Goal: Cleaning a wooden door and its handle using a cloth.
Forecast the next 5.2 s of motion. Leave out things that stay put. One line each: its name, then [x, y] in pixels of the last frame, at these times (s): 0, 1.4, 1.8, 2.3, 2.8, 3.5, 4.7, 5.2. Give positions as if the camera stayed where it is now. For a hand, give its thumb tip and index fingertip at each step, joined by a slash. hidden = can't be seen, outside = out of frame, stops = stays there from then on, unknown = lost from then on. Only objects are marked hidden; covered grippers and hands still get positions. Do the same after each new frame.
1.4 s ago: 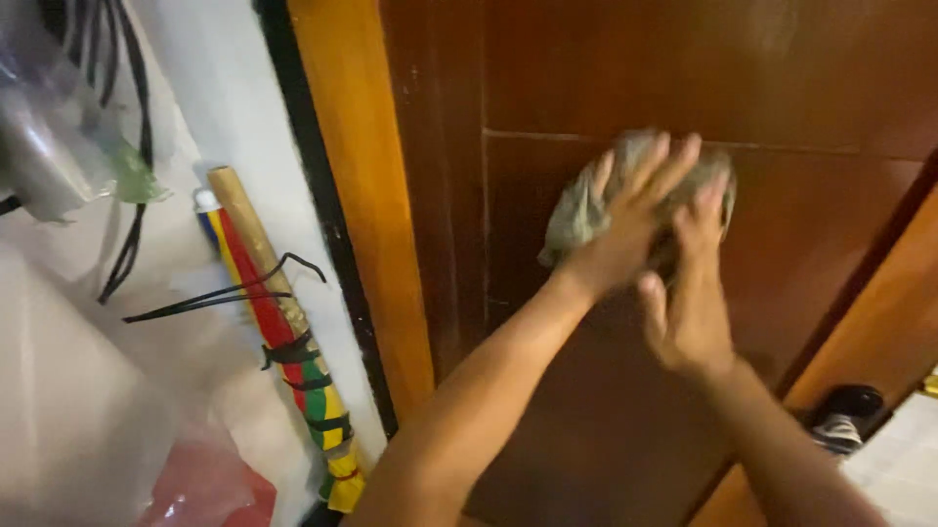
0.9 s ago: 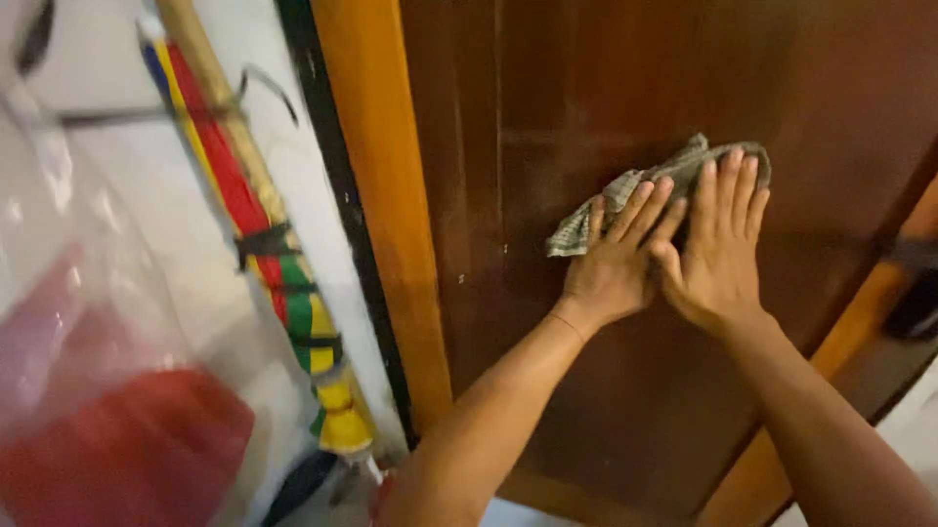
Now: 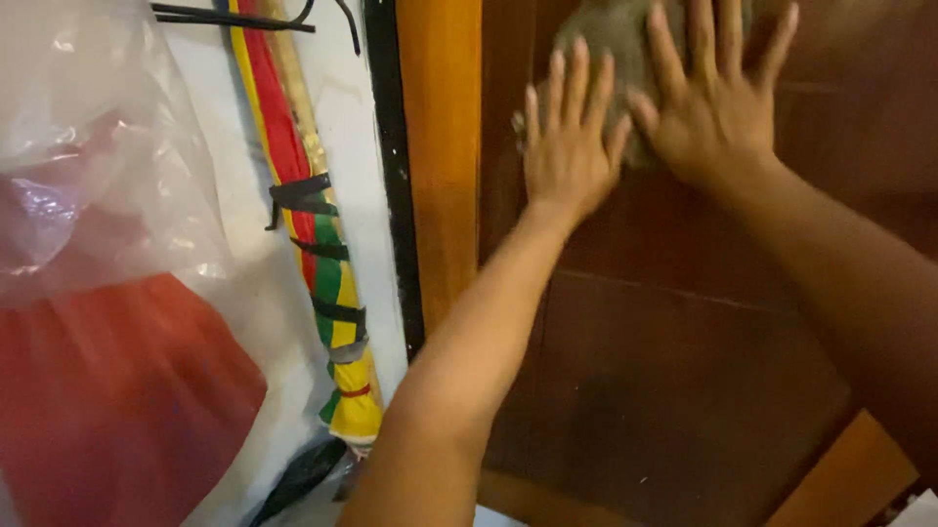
grey-green cleaning cloth: [623, 70] [517, 187] [532, 78] [629, 113] [707, 165] [922, 118] outside outside
left hand: [627, 116]/[605, 53] [533, 236]/[492, 202] [543, 148]/[512, 104] [668, 181]/[664, 94] [731, 232]/[735, 149] [922, 203]/outside outside outside
right hand: [618, 97]/[645, 12] [515, 230]/[502, 176] [522, 133]/[515, 62] [639, 165]/[659, 86] [725, 200]/[749, 126] [919, 182]/outside outside outside

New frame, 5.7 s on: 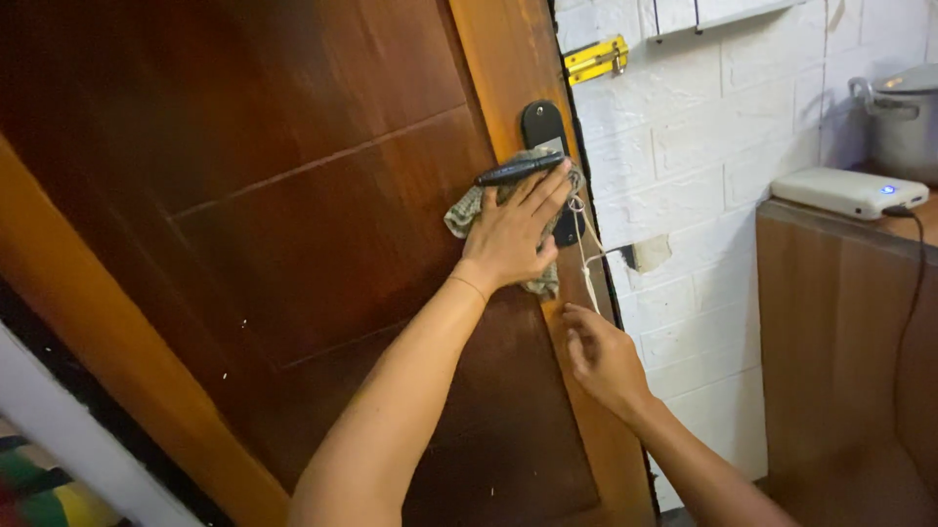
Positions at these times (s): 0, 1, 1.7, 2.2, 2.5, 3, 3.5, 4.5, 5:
grey-green cleaning cloth: [513, 212] [603, 235] [586, 128] [542, 120] [538, 131] [556, 123] [552, 119] [569, 137] [538, 141]
left hand: [552, 237]/[568, 174] [632, 248]/[615, 204] [519, 155]/[492, 145] [522, 149]/[492, 120] [523, 154]/[495, 124] [527, 153]/[508, 123] [532, 153]/[520, 141] [537, 153]/[506, 138] [533, 157]/[505, 136]
right hand: [571, 332]/[566, 310] [594, 281]/[603, 249] [597, 137]/[584, 97] [585, 160]/[528, 131] [565, 146]/[522, 131] [574, 137]/[554, 115] [567, 145]/[548, 115] [561, 176]/[560, 127] [539, 173]/[533, 139]

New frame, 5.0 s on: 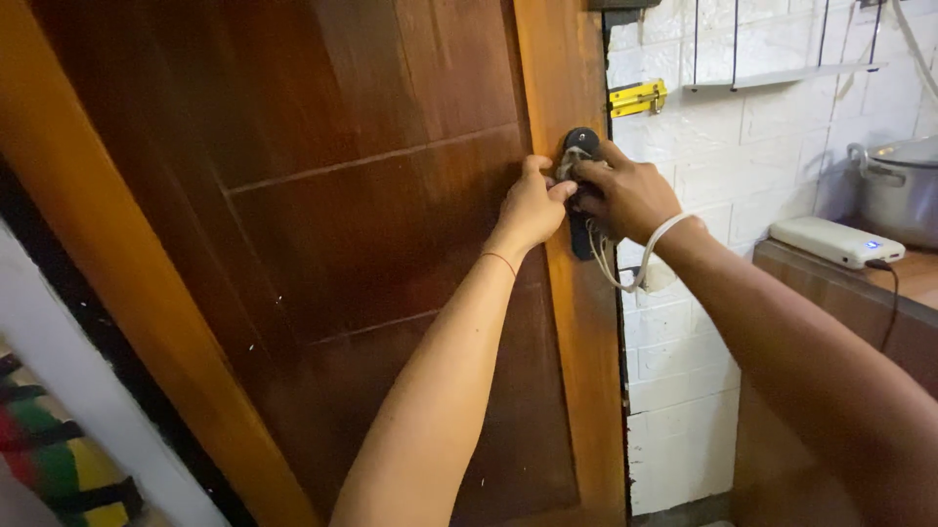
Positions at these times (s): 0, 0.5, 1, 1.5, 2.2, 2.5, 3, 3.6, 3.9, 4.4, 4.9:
grey-green cleaning cloth: [577, 171] [609, 170] [592, 138] [586, 163] [544, 214] [538, 213] [593, 191] [595, 212] [600, 218] [595, 172] [612, 197]
left hand: [568, 183]/[544, 161] [571, 184]/[547, 161] [570, 182]/[550, 161] [575, 177]/[558, 163] [524, 123]/[560, 163] [517, 132]/[554, 170] [571, 188]/[550, 130] [558, 214]/[550, 186] [556, 211]/[549, 185] [545, 217]/[546, 122] [547, 220]/[548, 120]
right hand: [574, 199]/[574, 169] [617, 178]/[612, 162] [597, 156]/[592, 137] [590, 188]/[588, 154] [554, 212]/[551, 174] [544, 206]/[536, 182] [615, 171]/[591, 146] [588, 234]/[580, 209] [617, 212]/[603, 187] [618, 196]/[574, 164] [614, 231]/[600, 195]

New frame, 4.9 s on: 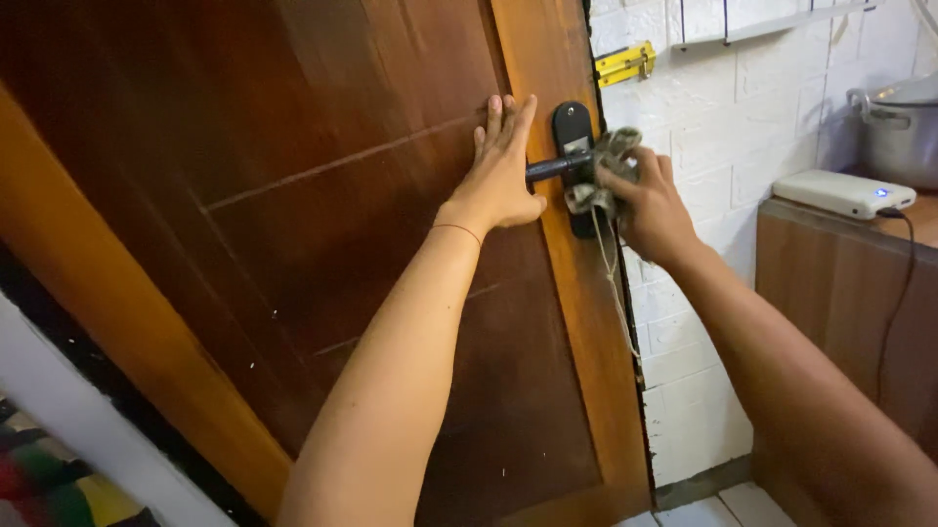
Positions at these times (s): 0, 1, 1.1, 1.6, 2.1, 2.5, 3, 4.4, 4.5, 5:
grey-green cleaning cloth: [605, 171] [547, 216] [548, 210] [548, 221] [610, 257] [610, 243] [608, 287] [609, 175] [607, 137] [603, 105]
left hand: [539, 203]/[529, 95] [514, 198]/[527, 96] [511, 195]/[531, 92] [527, 222]/[501, 127] [565, 250]/[518, 153] [563, 252]/[519, 154] [566, 253]/[516, 156] stops
right hand: [611, 207]/[592, 171] [537, 261]/[529, 230] [532, 251]/[524, 216] [519, 273]/[537, 233] [568, 286]/[613, 246] [573, 274]/[610, 233] [573, 322]/[605, 280] [609, 190]/[597, 174] [605, 152]/[595, 141] [594, 131]/[589, 125]

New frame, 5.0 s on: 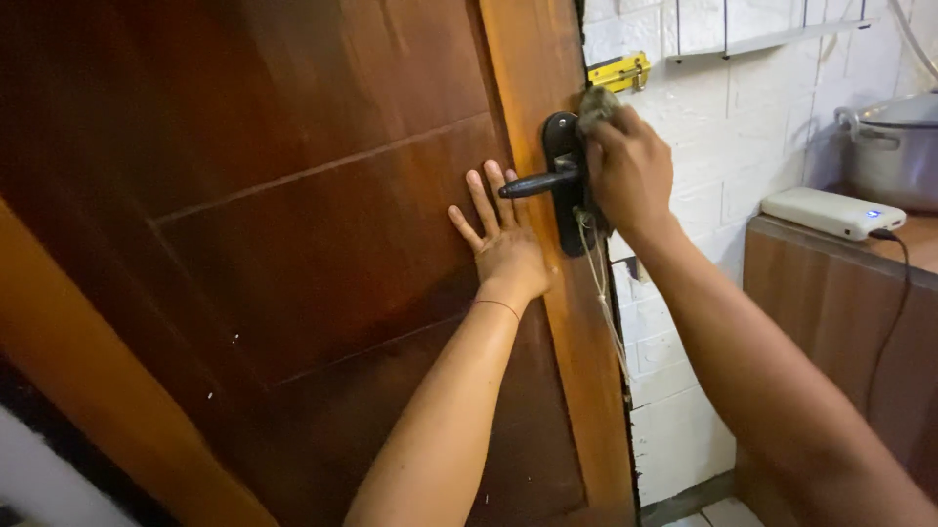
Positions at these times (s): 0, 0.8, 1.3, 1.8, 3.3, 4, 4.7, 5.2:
grey-green cleaning cloth: [598, 114] [600, 205] [590, 278] [572, 307] [576, 333] [603, 299] [582, 408] [562, 341]
left hand: [553, 266]/[502, 173] [546, 275]/[497, 172] [543, 269]/[497, 173] [544, 273]/[497, 178] [538, 281]/[497, 179] [538, 282]/[497, 178] [538, 279]/[500, 186] [535, 267]/[501, 194]
right hand: [588, 142]/[583, 135] [595, 211]/[594, 203] [594, 257]/[595, 256] [571, 278]/[571, 272] [592, 315]/[593, 308] [599, 293]/[600, 288] [584, 393]/[587, 385] [556, 347]/[556, 327]

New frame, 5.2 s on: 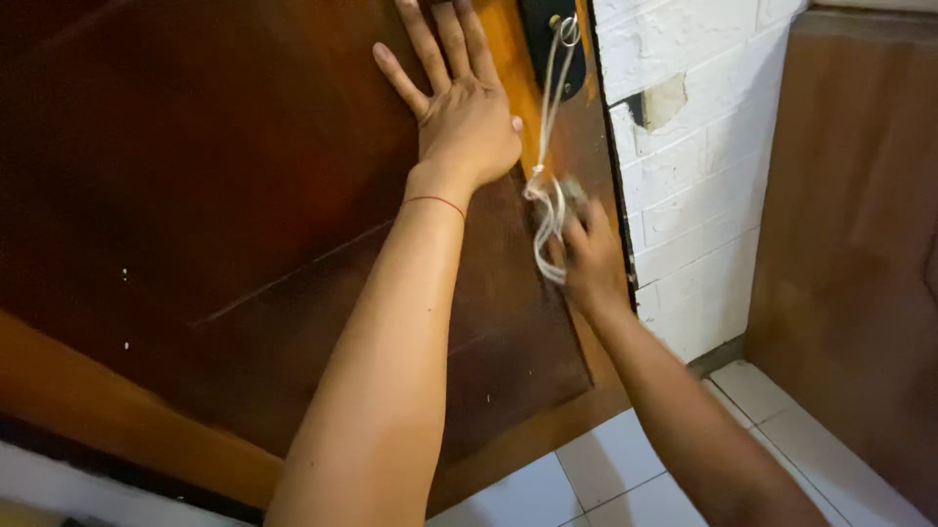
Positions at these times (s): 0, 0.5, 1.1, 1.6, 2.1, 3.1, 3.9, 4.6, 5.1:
grey-green cleaning cloth: [561, 220] [589, 145] [587, 229] [611, 340] [617, 344] [625, 388] [612, 389] [563, 417] [576, 410]
left hand: [518, 120]/outside [538, 125]/[464, 15] [554, 158]/[494, 117] [561, 257]/[540, 220] [572, 297]/[561, 260] [591, 348]/[567, 314] [590, 397]/[586, 348] [508, 466]/[508, 460] [528, 459]/[529, 450]
right hand: [554, 228]/[553, 203] [569, 157]/[575, 138] [554, 259]/[567, 227] [585, 356]/[605, 342] [597, 352]/[619, 334] [633, 351]/[611, 335] [628, 362]/[595, 341] [585, 389]/[560, 386] [575, 410]/[576, 384]

